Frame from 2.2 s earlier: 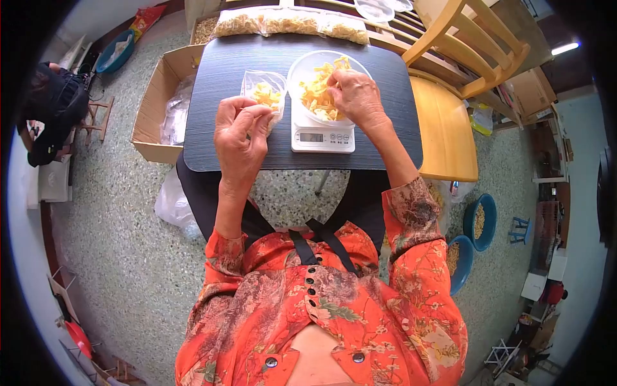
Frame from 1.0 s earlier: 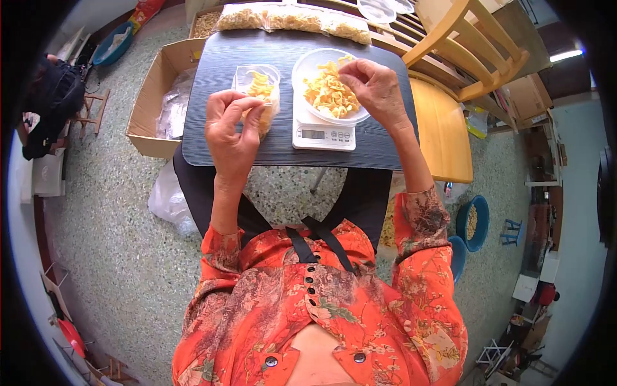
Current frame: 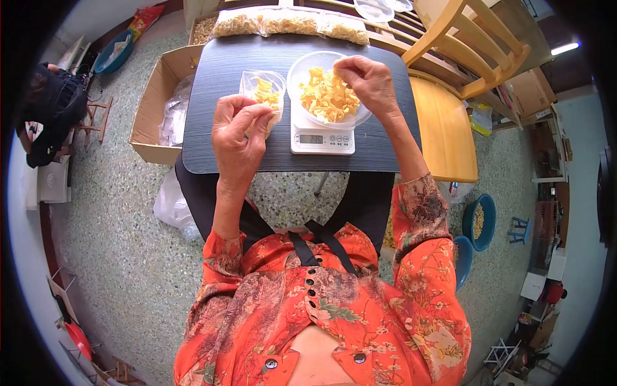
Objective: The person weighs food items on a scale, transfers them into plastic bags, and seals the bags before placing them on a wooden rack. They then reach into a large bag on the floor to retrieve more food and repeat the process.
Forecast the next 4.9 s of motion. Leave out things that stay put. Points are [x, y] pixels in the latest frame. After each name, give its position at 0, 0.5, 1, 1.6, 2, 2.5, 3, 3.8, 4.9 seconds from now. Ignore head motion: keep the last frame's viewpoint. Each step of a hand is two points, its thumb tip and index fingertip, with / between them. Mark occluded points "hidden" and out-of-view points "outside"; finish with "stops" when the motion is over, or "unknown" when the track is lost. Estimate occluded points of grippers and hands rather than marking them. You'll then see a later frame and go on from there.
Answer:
small clear plastic bag: [263, 96] [270, 92] [271, 92] [242, 110] [234, 109] [238, 114] [241, 120] [258, 106] [259, 96]
pinch of dried yellow food strips: [337, 77] [354, 59] [351, 52] [247, 110] hidden hidden hidden hidden hidden
left hand: [270, 115]/[267, 108] [280, 116]/[278, 108] [283, 116]/[281, 110] [248, 133]/[245, 125] [241, 141]/[239, 132] [250, 152]/[249, 143] [229, 113]/[227, 109] [247, 110]/[247, 102] [261, 106]/[258, 99]
right hand: [339, 71]/[336, 67] [366, 56]/[364, 54] [364, 51]/[363, 46] [259, 108]/[246, 103] [258, 157]/[237, 124] [261, 155]/[248, 131] [253, 117]/[251, 111] [322, 71]/[323, 63] [356, 73]/[359, 68]

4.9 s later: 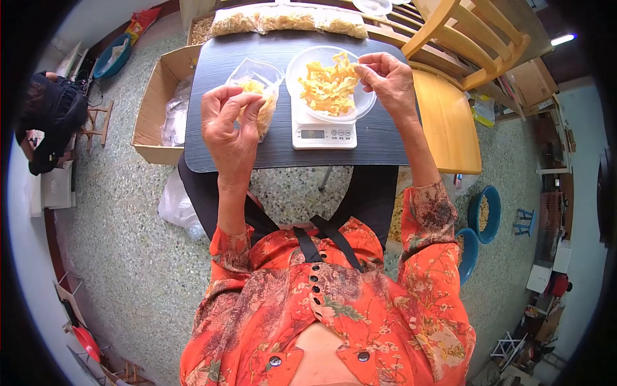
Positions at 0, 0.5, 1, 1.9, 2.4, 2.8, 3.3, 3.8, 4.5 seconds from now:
small clear plastic bag: [257, 93] [260, 92] [264, 88] [262, 95] [261, 93] [259, 93] [262, 92] [258, 91] [242, 88]
pinch of dried yellow food strips: [347, 70] [361, 61] [278, 77] hidden hidden hidden hidden hidden hidden
pinch of dried yellow food strips: hidden hidden hidden hidden [314, 92] [325, 83] [339, 76] [352, 57] hidden
left hand: [260, 103]/[257, 96] [265, 107]/[261, 99] [276, 109]/[271, 102] [263, 112]/[260, 107] [266, 110]/[261, 104] [259, 111]/[259, 104] [270, 111]/[266, 106] [268, 112]/[263, 105] [262, 115]/[257, 109]
right hand: [355, 66]/[358, 62] [375, 56]/[379, 53] [298, 68]/[306, 64] [334, 101]/[328, 90] [324, 101]/[315, 89] [331, 79]/[326, 70] [342, 73]/[337, 69] [358, 56]/[351, 49] [264, 102]/[261, 104]

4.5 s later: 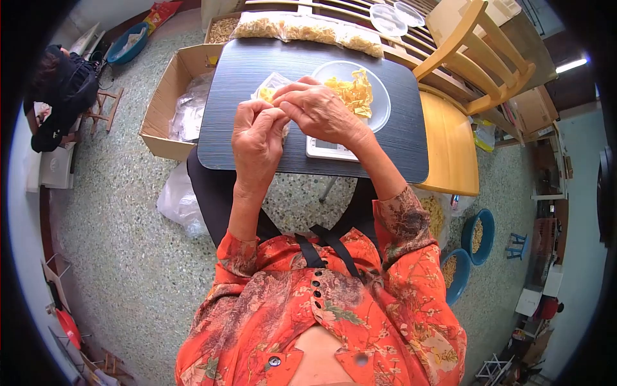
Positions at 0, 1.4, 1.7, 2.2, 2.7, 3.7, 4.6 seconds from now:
small clear plastic bag: [271, 91] [284, 100] [285, 99] [281, 97] [268, 107] [262, 104] [264, 102]
pinch of dried yellow food strips: hidden [342, 107] [362, 84] [292, 85] hidden hidden hidden
left hand: [286, 119]/[284, 113] [286, 121]/[286, 115] [290, 121]/[288, 115] [296, 123]/[293, 116] [270, 121]/[265, 116] [257, 99]/[253, 91] [263, 114]/[260, 108]
right hand: [289, 107]/[285, 109] [347, 111]/[349, 110] [361, 92]/[361, 90] [292, 93]/[300, 90] [295, 101]/[278, 95] [274, 92]/[281, 91] [273, 130]/[273, 113]

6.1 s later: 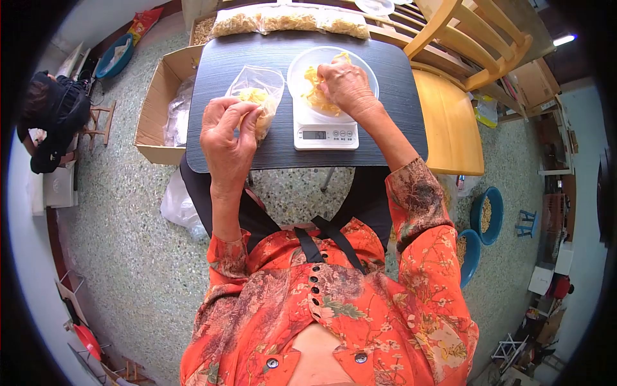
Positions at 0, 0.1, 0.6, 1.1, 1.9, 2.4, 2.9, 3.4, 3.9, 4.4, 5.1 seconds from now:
small clear plastic bag: [257, 96] [258, 96] [257, 93] [255, 94] [257, 95] [258, 96] [267, 91] [246, 90] [254, 100] [258, 98] [260, 97]
pinch of dried yellow food strips: [319, 84] [319, 81] [340, 53] hidden hidden hidden hidden hidden hidden hidden hidden
pinch of dried yellow food strips: hidden hidden hidden hidden [336, 92] [342, 76] [317, 51] [253, 101] hidden hidden hidden
pinch of dried yellow food strips: hidden hidden hidden hidden hidden hidden hidden hidden hidden [332, 97] [335, 84]
right hand: [319, 84]/[326, 77] [321, 83]/[326, 76] [337, 52]/[335, 51] [284, 72]/[282, 60] [341, 96]/[341, 84] [345, 77]/[346, 74] [328, 48]/[325, 49] [256, 107]/[253, 97] [336, 69]/[335, 63] [335, 101]/[334, 82] [340, 79]/[341, 78]

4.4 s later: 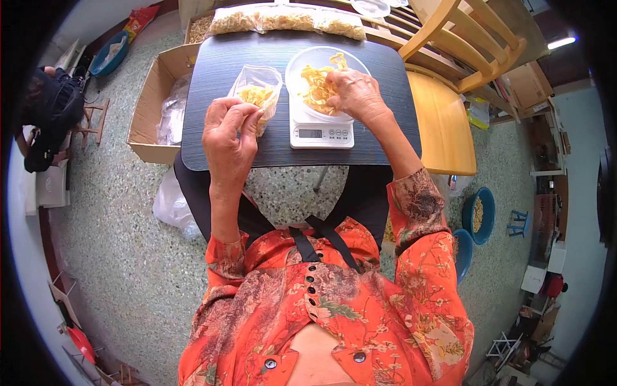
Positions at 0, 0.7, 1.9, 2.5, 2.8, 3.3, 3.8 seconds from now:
pinch of dried yellow food strips: [329, 96] [333, 83] [255, 96] hidden hidden hidden hidden
pinch of dried yellow food strips: hidden hidden hidden hidden [325, 81] [333, 68] [335, 50]
left hand: [256, 114]/[254, 108] [262, 114]/[259, 108] [265, 116]/[261, 107] [253, 116]/[250, 110] [260, 116]/[256, 111] [261, 116]/[257, 109] [270, 113]/[266, 109]
right hand: [332, 100]/[331, 82] [337, 79]/[338, 78] [261, 95]/[266, 92] [336, 65]/[328, 60] [330, 83]/[322, 73] [337, 67]/[337, 61] [346, 43]/[344, 44]

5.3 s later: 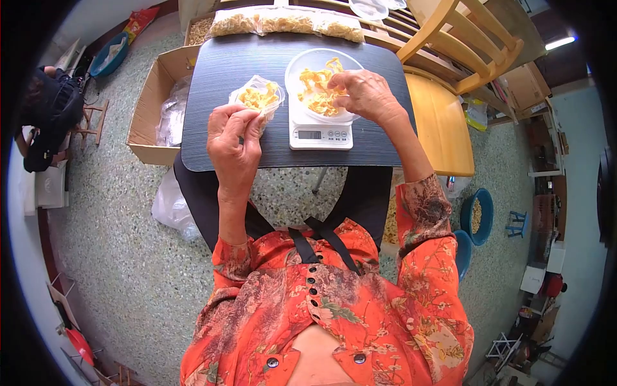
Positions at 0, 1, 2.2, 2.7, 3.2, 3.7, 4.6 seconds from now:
small clear plastic bag: [257, 99] [262, 98] [237, 100] [250, 104] [252, 102] [252, 102] [259, 99]
pinch of dried yellow food strips: hidden hidden hidden hidden hidden [326, 85] [328, 61]
left hand: [258, 118]/[256, 112] [263, 119]/[260, 112] [248, 123]/[244, 117] [250, 124]/[246, 119] [252, 124]/[248, 118] [251, 122]/[249, 117] [265, 121]/[261, 116]
right hand: [336, 101]/[334, 86] [315, 97]/[313, 94] [260, 115]/[245, 114] [320, 81]/[299, 74] [336, 78]/[330, 71] [330, 94]/[332, 80] [328, 58]/[330, 55]

